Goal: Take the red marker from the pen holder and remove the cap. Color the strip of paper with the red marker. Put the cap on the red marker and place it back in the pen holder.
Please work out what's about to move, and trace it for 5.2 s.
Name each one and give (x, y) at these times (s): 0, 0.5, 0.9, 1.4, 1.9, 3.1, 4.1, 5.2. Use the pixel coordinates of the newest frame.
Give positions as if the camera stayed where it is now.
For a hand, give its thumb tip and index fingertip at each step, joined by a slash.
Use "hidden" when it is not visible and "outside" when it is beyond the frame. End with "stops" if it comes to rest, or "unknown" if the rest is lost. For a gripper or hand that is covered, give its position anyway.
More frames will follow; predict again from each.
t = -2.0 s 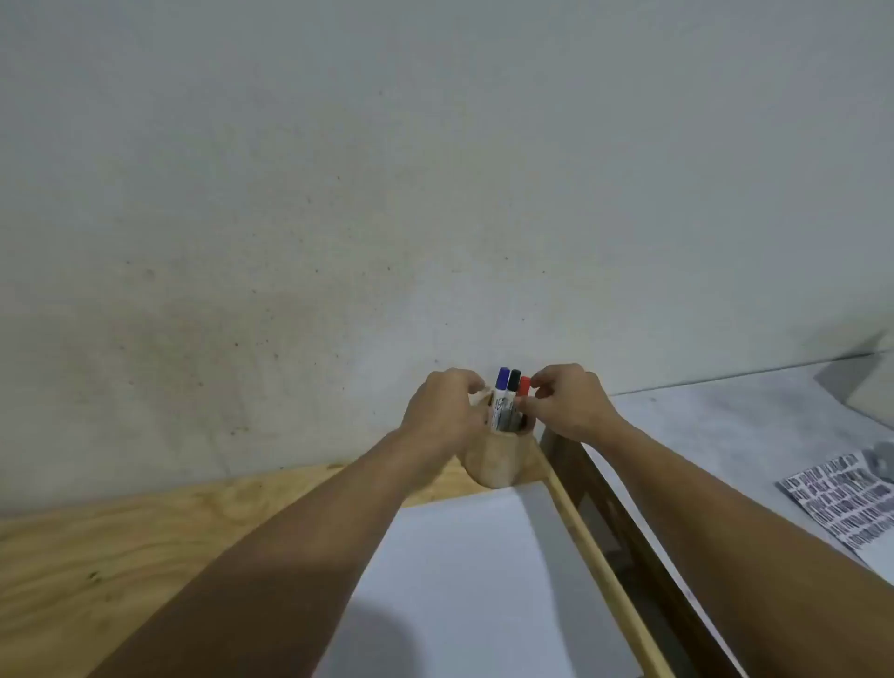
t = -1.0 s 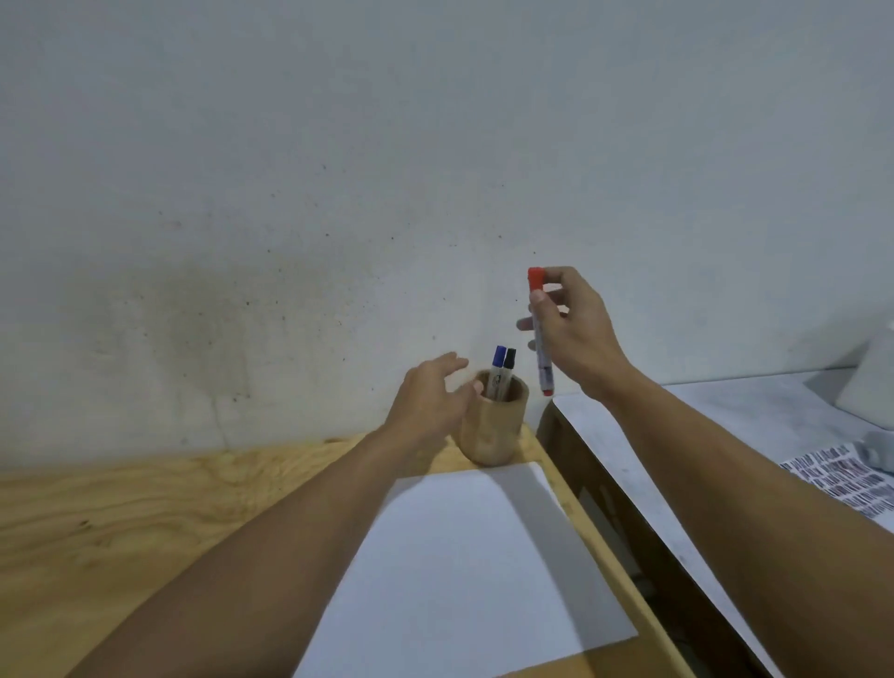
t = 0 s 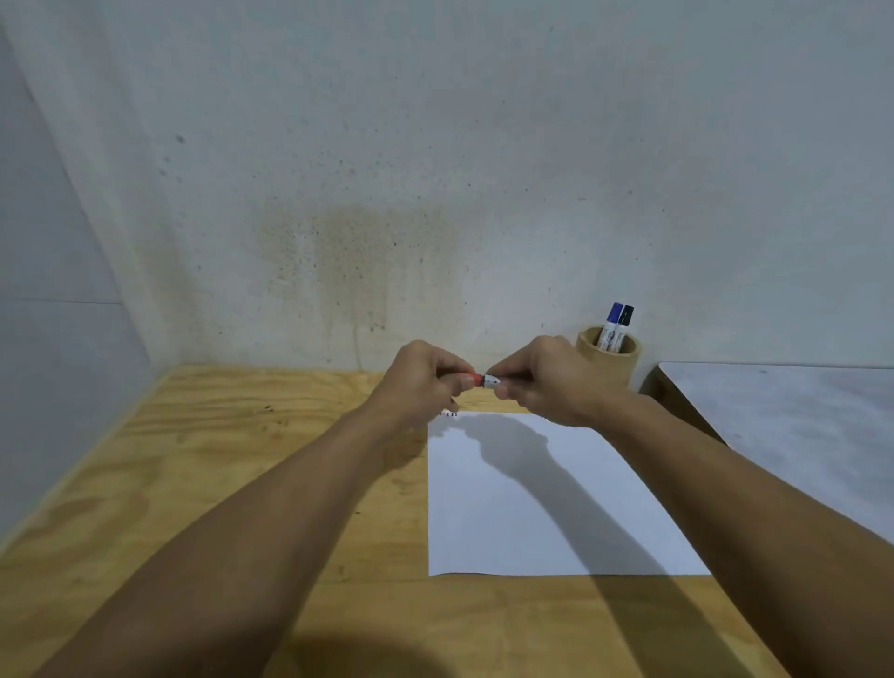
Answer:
red marker: (493, 382) (521, 358) (518, 357) (510, 387) (509, 390) (515, 374) (547, 356) (637, 327)
red marker cap: (475, 379) (402, 386) (421, 385) (423, 388) (423, 388) (435, 378) (491, 369) hidden
left hand: (466, 377)/(475, 381) (408, 400)/(410, 392) (426, 389)/(425, 377) (450, 428)/(437, 414) (449, 425)/(433, 411) (439, 385)/(435, 371) (487, 373)/(485, 370) (596, 377)/(605, 338)
right hand: (497, 385)/(498, 395) (523, 380)/(501, 362) (490, 364)/(484, 378) (479, 403)/(483, 401) (476, 402)/(479, 402) (489, 379)/(497, 373) (514, 356)/(512, 369) (662, 312)/(665, 312)

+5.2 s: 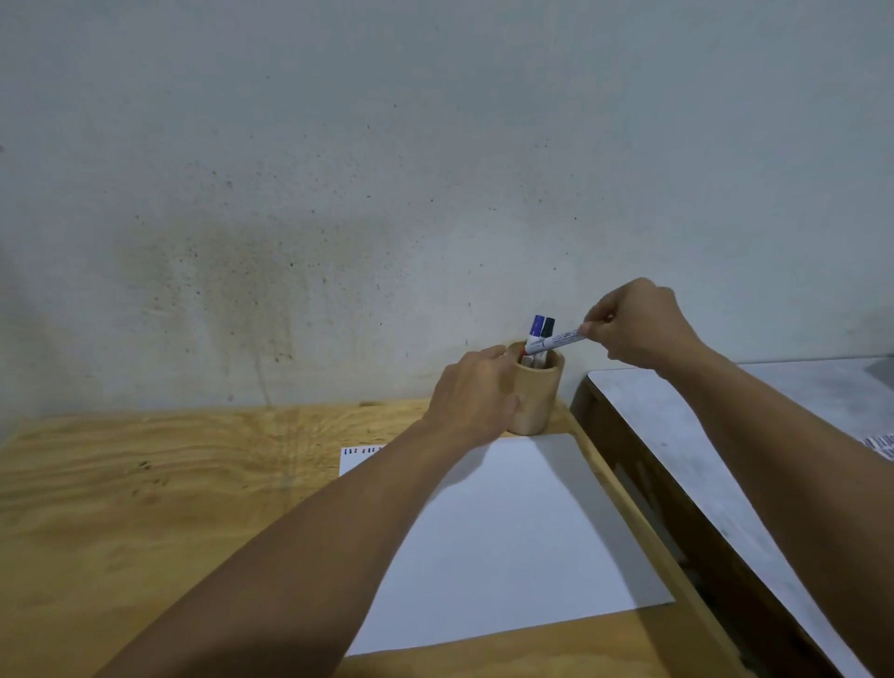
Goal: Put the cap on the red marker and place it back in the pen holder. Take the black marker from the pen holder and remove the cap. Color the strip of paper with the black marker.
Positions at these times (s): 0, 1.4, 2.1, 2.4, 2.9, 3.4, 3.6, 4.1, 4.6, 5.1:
black marker: (543, 352) (556, 294) (466, 372) (443, 396) (484, 412) (458, 388) (437, 397) (435, 414) stops
black marker cap: (548, 326) (571, 254) (448, 369) (425, 395) hidden hidden hidden hidden hidden hidden
left hand: (516, 399)/(524, 355) (510, 386)/(515, 371) (440, 373)/(450, 361) (416, 392)/(423, 394) (348, 422)/(365, 420) (347, 440)/(348, 452) (366, 462)/(353, 447) (366, 459)/(357, 432) stops
right hand: (579, 324)/(582, 324) (559, 269)/(564, 265) (469, 376)/(469, 372) (447, 409)/(450, 401) (466, 402)/(441, 386) (413, 412)/(416, 416) (395, 433)/(404, 420) (396, 439)/(401, 438) stops

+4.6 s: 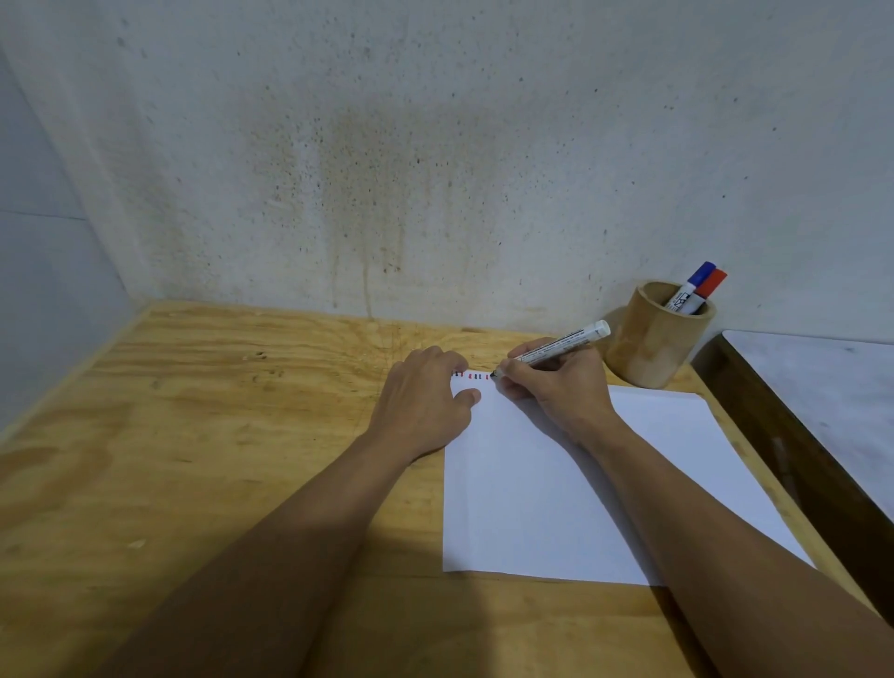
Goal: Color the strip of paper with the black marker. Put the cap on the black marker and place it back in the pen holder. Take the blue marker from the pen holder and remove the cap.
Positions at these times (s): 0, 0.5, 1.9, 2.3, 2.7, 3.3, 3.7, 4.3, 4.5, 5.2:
black marker: (553, 348) (557, 350) (628, 304) (656, 299) (725, 215) (722, 262) (693, 279) (685, 288) stops
black marker cap: hidden hidden (538, 333) (564, 320) (645, 279) (759, 222) (738, 238) (707, 262) stops
blue marker: (683, 294) (683, 294) (683, 294) (683, 294) (683, 294) (683, 294) (683, 294) (691, 287) (709, 265) (768, 274)
blue marker cap: (701, 273) (701, 273) (701, 273) (701, 273) (701, 273) (701, 273) (701, 273) (709, 261) (737, 224) (709, 222)
left hand: (476, 383)/(465, 358) (477, 384)/(466, 360) (530, 343)/(528, 334) (568, 330)/(561, 322) (606, 335)/(602, 301) (623, 346)/(662, 297) (631, 341)/(664, 297) (619, 351)/(662, 297) (619, 351)/(662, 295) (643, 273)/(634, 229)
right hand: (509, 364)/(511, 366) (511, 369)/(513, 370) (569, 311)/(568, 321) (591, 301)/(578, 319) (735, 232)/(714, 260) (715, 250)/(734, 225) (674, 245)/(685, 253) (690, 278)/(694, 280) (714, 236)/(719, 239) (715, 256)/(692, 254)

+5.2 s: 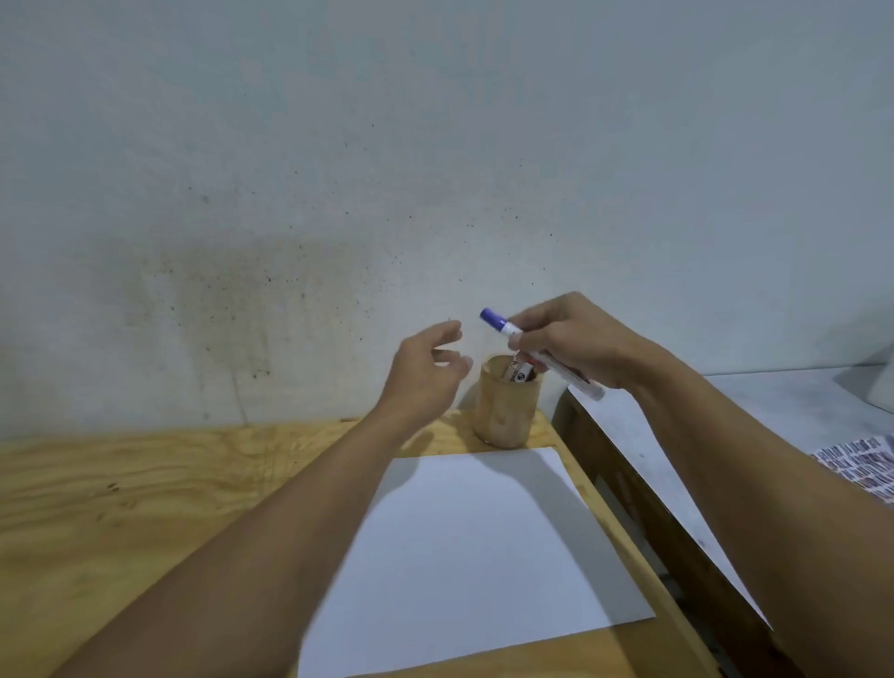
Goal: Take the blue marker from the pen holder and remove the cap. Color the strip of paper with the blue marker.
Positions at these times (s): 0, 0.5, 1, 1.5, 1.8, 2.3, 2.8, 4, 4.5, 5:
blue marker: (542, 354) (444, 398) (458, 431) (429, 405) (417, 421) (418, 429) (417, 430) (420, 413) (441, 407) (487, 397)
blue marker cap: (493, 319) (419, 396) (312, 437) (313, 473) (312, 480) (312, 479) (314, 478) (331, 447) (374, 438) (433, 428)
left hand: (467, 358)/(458, 321) (418, 393)/(429, 395) (319, 444)/(320, 434) (335, 475)/(335, 476) (336, 478)/(330, 478) (337, 477)/(330, 475) (337, 478)/(330, 476) (338, 453)/(339, 441) (375, 448)/(376, 435) (434, 436)/(434, 426)
right hand: (513, 339)/(499, 338) (442, 393)/(443, 408) (443, 402)/(414, 400) (394, 416)/(393, 424) (385, 454)/(390, 444) (383, 452)/(387, 450) (382, 454)/(385, 452) (392, 420)/(395, 420) (403, 416)/(406, 423) (453, 400)/(443, 417)

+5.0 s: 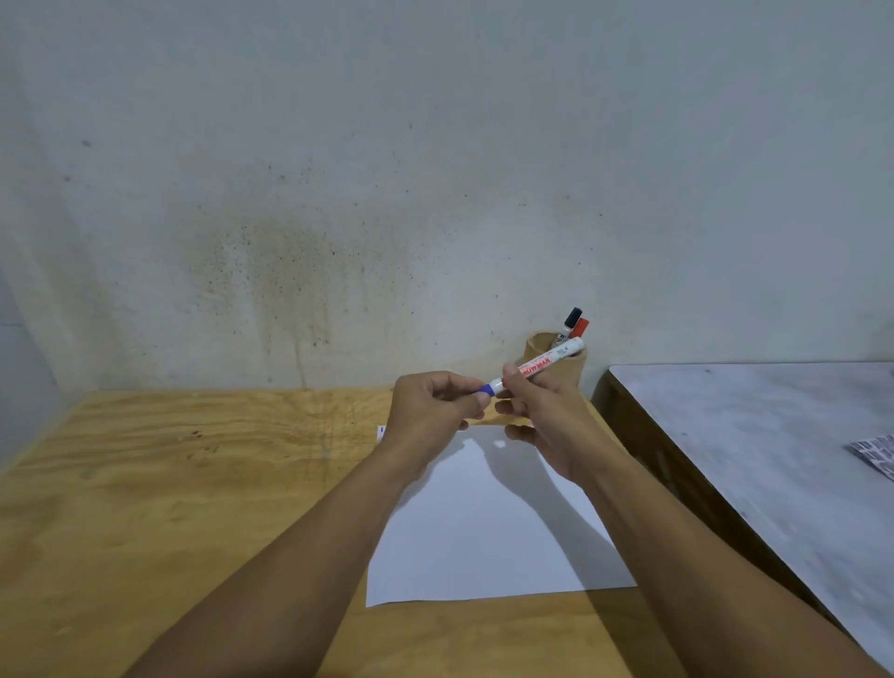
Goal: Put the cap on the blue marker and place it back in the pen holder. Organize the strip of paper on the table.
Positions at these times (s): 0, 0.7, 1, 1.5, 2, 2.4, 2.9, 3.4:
blue marker: (536, 365) (607, 324) (588, 328) (568, 348) (575, 349) stops
blue marker cap: (486, 390) (652, 291) (616, 304) (574, 338) (580, 340) (588, 327) stops
left hand: (485, 399)/(485, 389) (532, 387)/(544, 338) (531, 393)/(549, 346) (528, 397)/(546, 346) (527, 397)/(547, 345) (531, 400)/(547, 344) (520, 417)/(502, 350) (430, 457)/(396, 409)
right hand: (503, 367)/(493, 383) (612, 302)/(630, 294) (594, 311)/(606, 291) (575, 319)/(583, 317) (588, 324)/(584, 323) (578, 331)/(588, 319) (583, 372)/(609, 353) (508, 467)/(524, 451)

